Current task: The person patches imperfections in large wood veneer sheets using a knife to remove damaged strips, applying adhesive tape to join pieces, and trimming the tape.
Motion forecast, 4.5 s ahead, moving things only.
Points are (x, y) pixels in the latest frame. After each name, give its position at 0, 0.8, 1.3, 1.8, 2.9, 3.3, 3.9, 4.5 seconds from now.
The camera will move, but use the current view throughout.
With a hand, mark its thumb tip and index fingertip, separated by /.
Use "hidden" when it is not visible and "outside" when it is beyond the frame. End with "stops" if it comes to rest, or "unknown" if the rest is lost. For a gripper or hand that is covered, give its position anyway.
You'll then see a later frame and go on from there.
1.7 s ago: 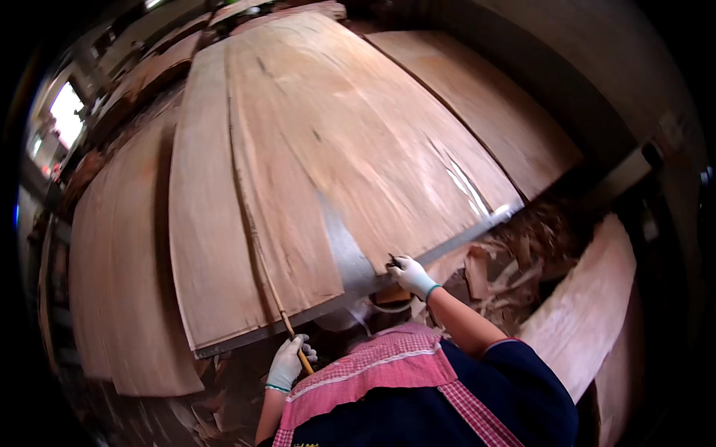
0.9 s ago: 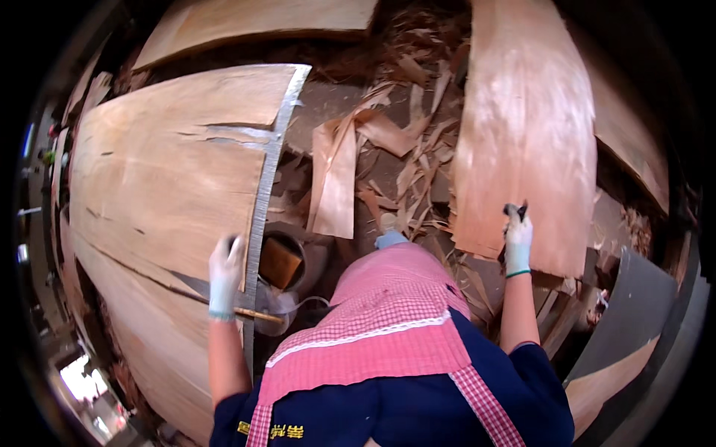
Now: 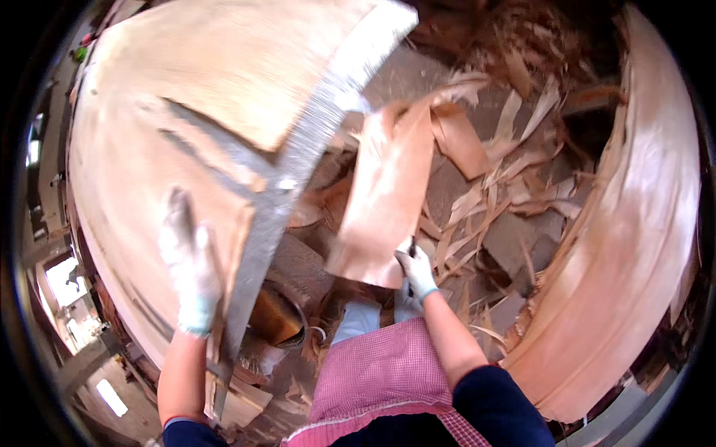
black knife: (411, 250) (428, 331) hidden hidden (143, 142) (239, 62) (262, 25) (280, 19)
ragged veneer scrap: (392, 173) (329, 335) (89, 378) hidden (75, 147) (113, 114) (129, 81) (163, 68)
left hand: (200, 229)/(179, 188) (321, 314)/(319, 272) unknown
right hand: (399, 251)/(400, 251) (416, 334)/(409, 315) (578, 50)/(547, 36) unknown

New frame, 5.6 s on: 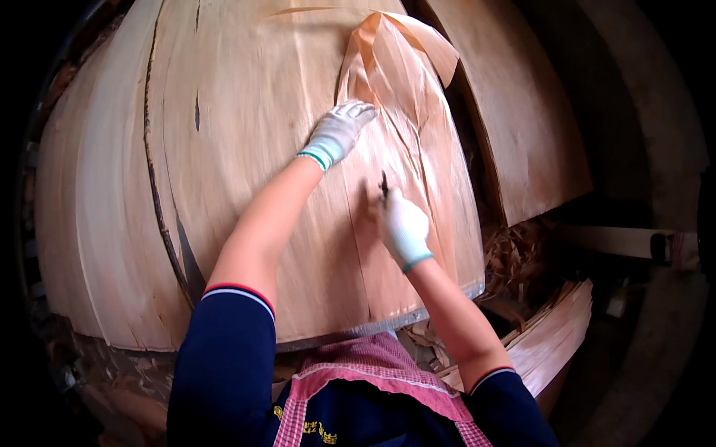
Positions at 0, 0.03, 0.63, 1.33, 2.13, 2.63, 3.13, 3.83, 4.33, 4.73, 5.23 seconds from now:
black knife: (385, 187) (378, 177) (394, 347) (436, 270) (401, 80) (541, 202) (496, 287) (483, 289) (440, 312) (376, 314) (380, 304)
ragged veneer scrap: (408, 151) (408, 151) (408, 151) (411, 156) (421, 106) (524, 192) (486, 248) hidden hidden hidden hidden
strip of adhesive tape: hidden hidden hidden hidden hidden hidden hidden hidden hidden (301, 311) (266, 361)
left hand: (349, 124)/(375, 108) (352, 123)/(377, 107) (376, 127)/(378, 108) (370, 142)/(377, 109) (376, 162)/(368, 157) (370, 147)/(364, 136) (441, 275)/(448, 255) (405, 346)/(407, 337) (410, 323)/(412, 318) (296, 312)/(295, 311) (268, 357)/(270, 357)
right hand: (381, 199)/(389, 203) (377, 184)/(385, 188) (396, 342)/(403, 329) (434, 273)/(439, 273) (404, 87)/(405, 83) (538, 205)/(538, 202) (487, 289)/(487, 285) (475, 291)/(468, 293) (435, 322)/(430, 311) (371, 320)/(368, 313) (320, 330)/(309, 319)

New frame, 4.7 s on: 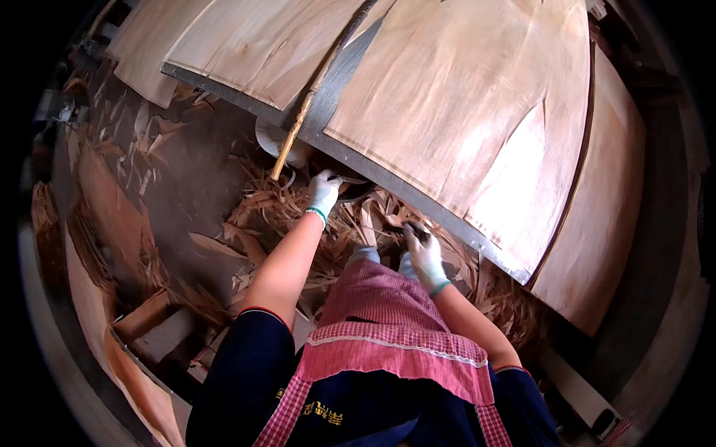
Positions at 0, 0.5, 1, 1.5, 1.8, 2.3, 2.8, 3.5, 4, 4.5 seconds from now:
black knife: (417, 230) (442, 215) (472, 195) (573, 145) (542, 105) (561, 160) (501, 185) (496, 140) (515, 225) (535, 254)
strip of adhesive tape: (350, 180) (271, 193) (458, 189) (562, 140) (537, 111) (551, 149) (489, 184) hidden hidden hidden
left hand: (347, 175)/(345, 175) (278, 191)/(278, 193) (457, 191)/(455, 184) (528, 130)/(531, 115) (528, 113)/(536, 95) (536, 115)/(536, 108) (469, 194)/(476, 172) (496, 157)/(495, 138) (499, 216)/(512, 203) (398, 186)/(397, 172)
right hand: (411, 230)/(410, 226) (352, 205)/(354, 189) (468, 199)/(464, 189) (568, 147)/(567, 148) (539, 110)/(538, 112) (555, 159)/(550, 158) (492, 188)/(491, 188) (501, 142)/(503, 138) (515, 228)/(514, 221) (527, 248)/(527, 250)

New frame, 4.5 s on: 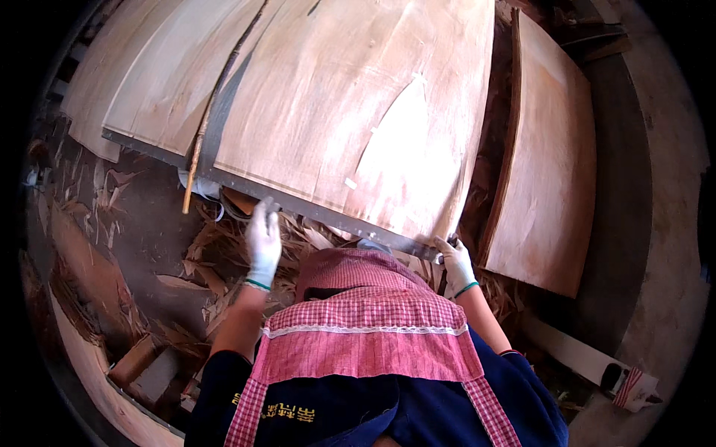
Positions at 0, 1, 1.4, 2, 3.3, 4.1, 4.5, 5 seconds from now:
long bamboo stick: (219, 80) (219, 80) (219, 80) (236, 16) (114, 67) (130, 42) (63, 182) (82, 188)
black knife: (450, 244) (483, 185) (473, 206) (494, 219) (212, 228) (225, 246) (160, 223) (81, 201)
large cracked veneer sheet: (358, 73) (362, 30) (352, 16) (355, 14) (254, 15) stops
pointed veneer patch: (392, 151) (433, 101) (402, 112) (393, 151) (384, 155) (384, 155) hidden hidden
narrow damaged veneer strip: hidden (380, 181) (274, 255) hidden hidden hidden hidden hidden
left hand: (274, 214)/(272, 200) (366, 211)/(373, 193) (260, 290)/(260, 286) (207, 176)/(201, 178) (141, 221)/(138, 230) (133, 152)/(129, 160) (104, 253)/(106, 255) (64, 305)/(60, 292)
right hand: (438, 239)/(440, 240) (496, 142)/(502, 150) (485, 161)/(489, 170) (495, 184)/(504, 173) (197, 228)/(206, 233) (218, 239)/(218, 240) (150, 203)/(153, 205) (80, 207)/(82, 198)

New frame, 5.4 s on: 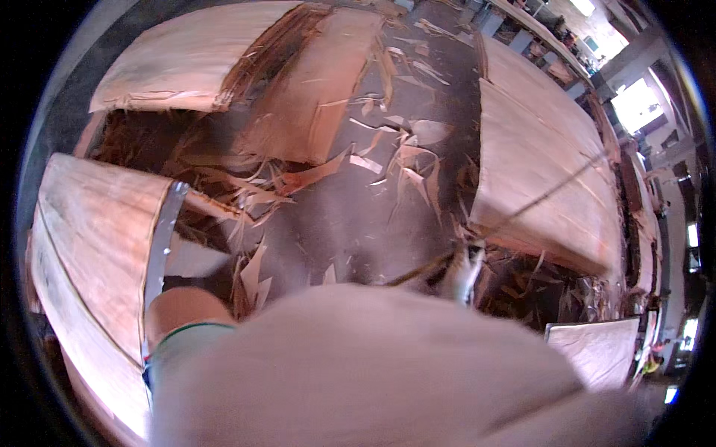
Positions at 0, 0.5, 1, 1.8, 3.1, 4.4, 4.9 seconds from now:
long bamboo stick: (503, 223) (379, 37) (273, 49) (273, 126) hidden hidden hidden
black knife: (475, 255) (344, 118) (317, 137) (307, 148) (256, 84) (366, 170) (385, 326)
long narrow veneer sheet: (313, 89) (313, 89) (313, 89) (296, 124) (290, 45) (371, 46) (483, 213)
left hand: (460, 417)/(553, 234) (284, 168)/(280, 159) (246, 134)/(240, 140) (249, 173)/(248, 176) (270, 140)/(264, 147) (297, 153)/(292, 162) (390, 235)/(391, 240)
right hand: (460, 244)/(471, 234) (333, 114)/(341, 111) (312, 137)/(311, 139) (304, 148)/(306, 150) (257, 83)/(260, 86) (361, 166)/(369, 173) (382, 314)/(388, 326)

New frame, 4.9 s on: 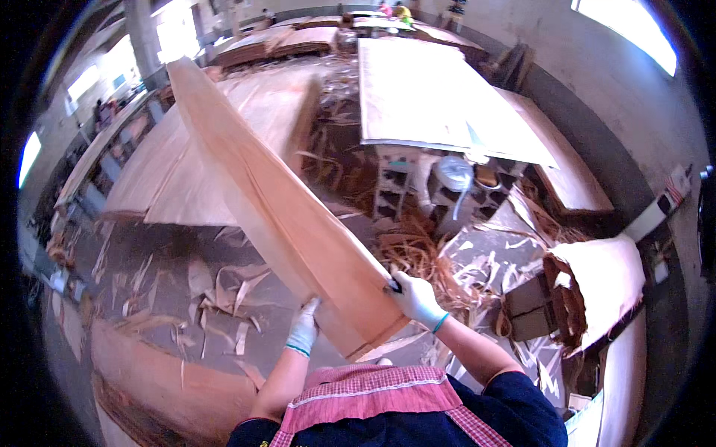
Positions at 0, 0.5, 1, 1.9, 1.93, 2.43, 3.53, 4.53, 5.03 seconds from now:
long bamboo stick: hidden (475, 261) (487, 205) (491, 166) (491, 166) (482, 136) (484, 102) (400, 103) (412, 104)
black knife: (394, 286) (450, 206) (472, 163) (480, 146) (481, 147) (486, 147) (506, 155) (514, 157) (522, 153)
long narrow veneer sheet: (285, 218) (389, 129) (439, 96) (452, 88) (452, 88) (455, 101) (464, 93) (468, 106) (470, 106)
left hand: (313, 298)/(316, 296) (390, 199)/(389, 199) (431, 149)/(430, 150) (447, 130)/(442, 134) (447, 131)/(443, 135) (443, 133)/(437, 131) (443, 132)/(437, 126) (403, 145)/(397, 148) (450, 133)/(442, 138)
right hand: (384, 291)/(393, 284) (446, 207)/(452, 208) (468, 162)/(472, 165) (476, 144)/(480, 148) (477, 144)/(480, 149) (484, 148)/(487, 148) (502, 153)/(506, 157) (507, 157)/(510, 157) (516, 142)/(516, 145)

